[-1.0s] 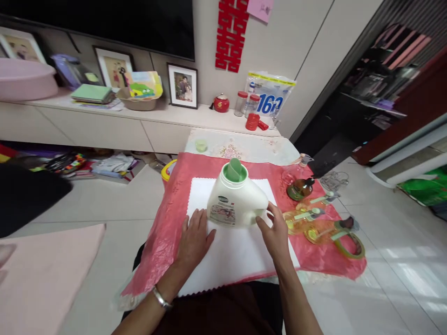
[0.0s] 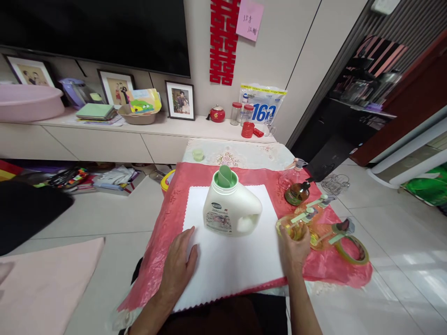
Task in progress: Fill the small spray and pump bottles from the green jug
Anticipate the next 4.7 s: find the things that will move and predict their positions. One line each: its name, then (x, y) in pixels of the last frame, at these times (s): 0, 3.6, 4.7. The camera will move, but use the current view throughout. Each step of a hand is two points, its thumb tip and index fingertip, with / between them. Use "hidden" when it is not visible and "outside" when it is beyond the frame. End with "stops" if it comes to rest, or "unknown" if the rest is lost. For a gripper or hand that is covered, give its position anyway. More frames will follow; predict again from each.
smooth yellow spray bottle: (292, 228) (274, 235) (256, 174)
grey and pale green spray head: (309, 214) (168, 224) (174, 228)
left hand: (194, 245)/(194, 229) (186, 234)/(189, 220) (191, 234)/(195, 226)
right hand: (292, 223)/(299, 221) (263, 243)/(281, 210) (259, 181)/(250, 157)

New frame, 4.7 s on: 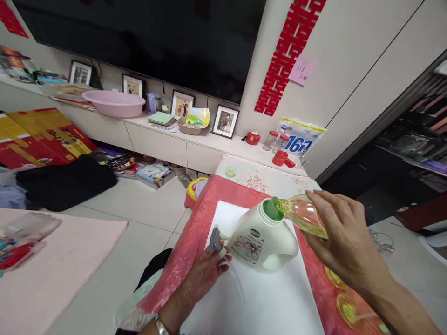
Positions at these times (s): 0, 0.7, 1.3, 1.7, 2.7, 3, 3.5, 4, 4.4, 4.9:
smooth yellow spray bottle: (307, 214) (311, 211) (315, 209) (314, 208) (315, 202) (316, 201) (315, 199) (309, 198) (304, 196) (302, 197)
right hand: (310, 223)/(307, 196) (321, 222)/(313, 193) (328, 219)/(317, 191) (333, 221)/(318, 190) (334, 213)/(317, 188) (330, 209)/(317, 186) (331, 206)/(315, 184) (323, 204)/(305, 186) (319, 203)/(297, 189) (315, 206)/(294, 193)

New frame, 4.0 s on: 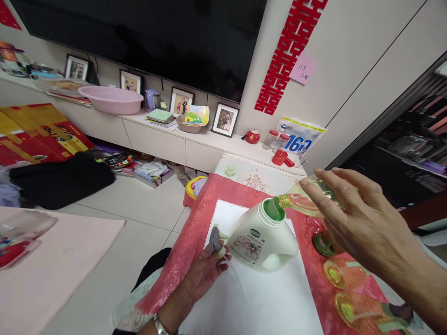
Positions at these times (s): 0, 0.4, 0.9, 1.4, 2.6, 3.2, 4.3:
smooth yellow spray bottle: (312, 198) (307, 196) (305, 197) (324, 286) (244, 296) (240, 298) (241, 299)
grey and pale green spray head: (216, 242) (215, 242) (215, 243) (209, 240) (210, 251) (208, 247) (214, 250)
left hand: (219, 251)/(222, 244) (220, 252)/(222, 244) (219, 252)/(221, 244) (212, 249)/(213, 241) (220, 273)/(222, 251) (216, 266)/(218, 248) (224, 270)/(227, 254)
right hand: (325, 204)/(308, 186) (322, 203)/(299, 189) (318, 206)/(296, 192) (311, 303)/(318, 246) (239, 307)/(252, 268) (236, 310)/(249, 271) (239, 314)/(250, 272)

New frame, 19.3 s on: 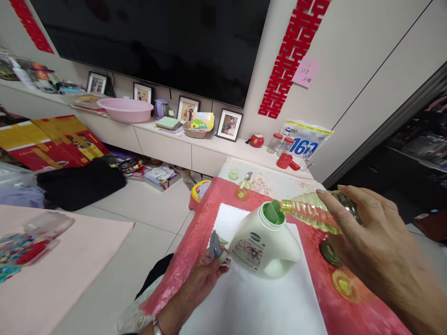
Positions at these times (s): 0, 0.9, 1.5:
right hand: (332, 222)/(325, 196) (334, 213)/(323, 191) (344, 208)/(321, 189)

